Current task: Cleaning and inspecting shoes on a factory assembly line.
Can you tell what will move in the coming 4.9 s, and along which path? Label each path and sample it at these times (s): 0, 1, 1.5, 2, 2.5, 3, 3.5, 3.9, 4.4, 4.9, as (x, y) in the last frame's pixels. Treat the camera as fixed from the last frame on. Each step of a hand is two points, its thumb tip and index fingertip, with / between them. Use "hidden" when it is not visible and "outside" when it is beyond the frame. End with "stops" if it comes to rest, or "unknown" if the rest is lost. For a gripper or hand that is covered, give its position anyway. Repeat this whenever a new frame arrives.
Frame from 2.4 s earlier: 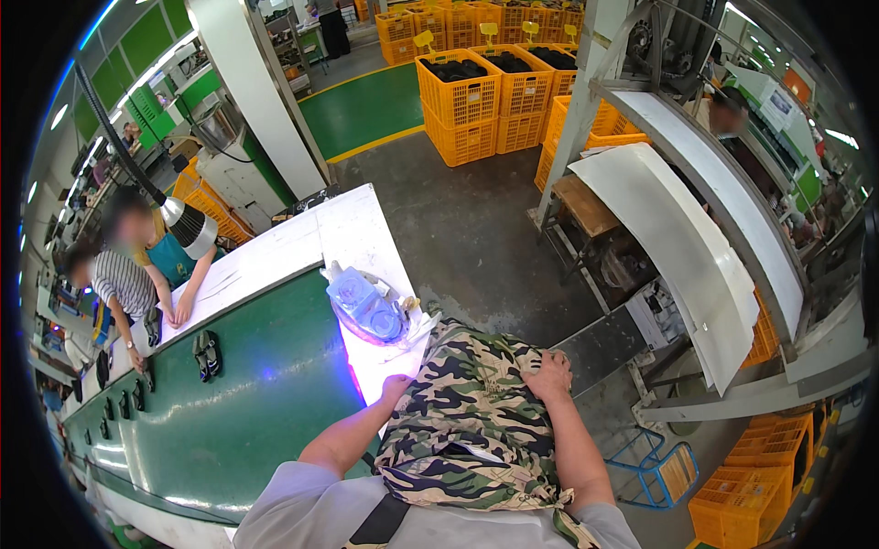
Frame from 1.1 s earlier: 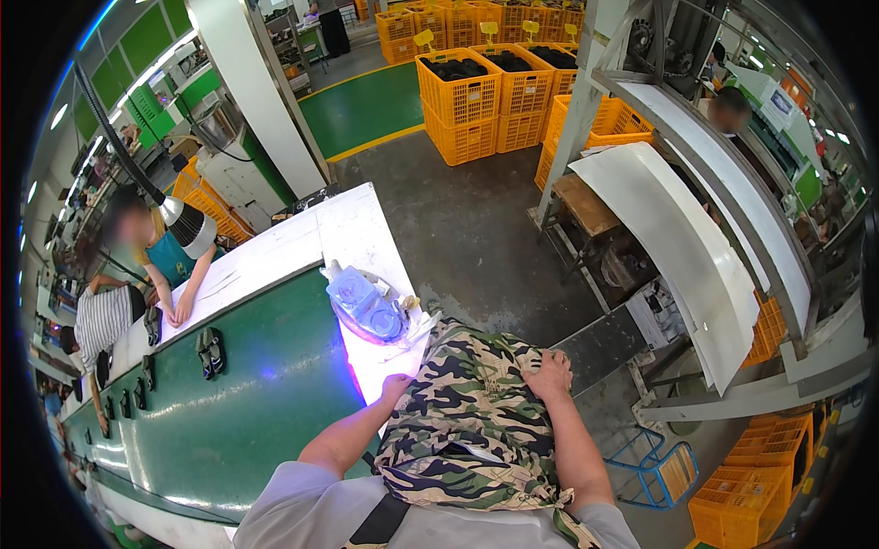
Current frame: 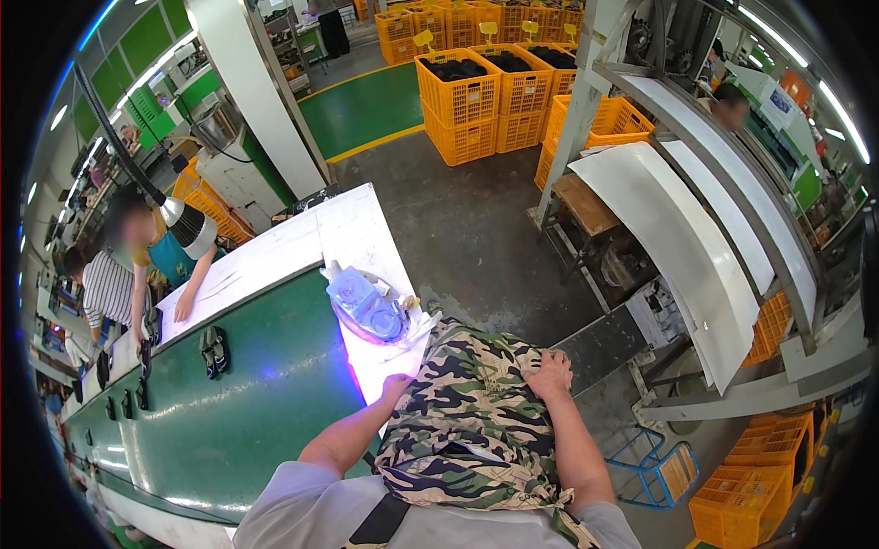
left hand: (416, 378)/(413, 380) (416, 378)/(413, 381) (416, 378)/(414, 381) (415, 378)/(413, 380) (415, 378)/(414, 381) (414, 378)/(413, 380) (414, 378)/(413, 380) (415, 379)/(414, 380) (430, 357)/(425, 351) (492, 401)/(494, 391)

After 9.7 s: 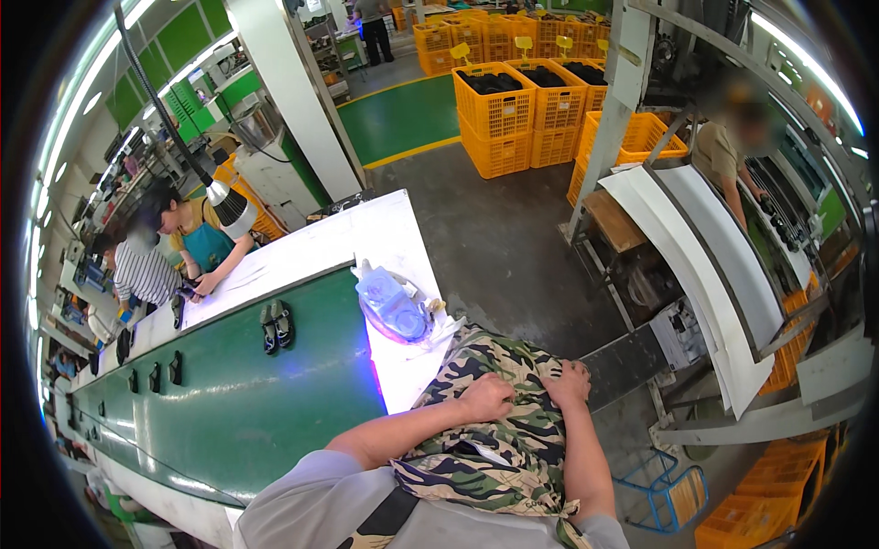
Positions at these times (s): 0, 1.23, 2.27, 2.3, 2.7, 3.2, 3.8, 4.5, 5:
pair of black shoes: (276, 327) (276, 327) (276, 327) (276, 327) (276, 327) (276, 327) (276, 327) (276, 327) (305, 314)
left hand: (508, 405)/(509, 400) (511, 405)/(512, 399) (510, 405)/(512, 399) (510, 405)/(512, 399) (510, 405)/(511, 399) (510, 404)/(510, 399) (510, 407)/(509, 402) (464, 376)/(464, 368) (306, 324)/(287, 315)
right hand: (545, 381)/(566, 362) (548, 380)/(568, 360) (548, 381)/(568, 360) (548, 381)/(569, 360) (547, 381)/(568, 360) (546, 380)/(567, 361) (549, 381)/(568, 361) (557, 378)/(575, 359) (497, 326)/(504, 320)

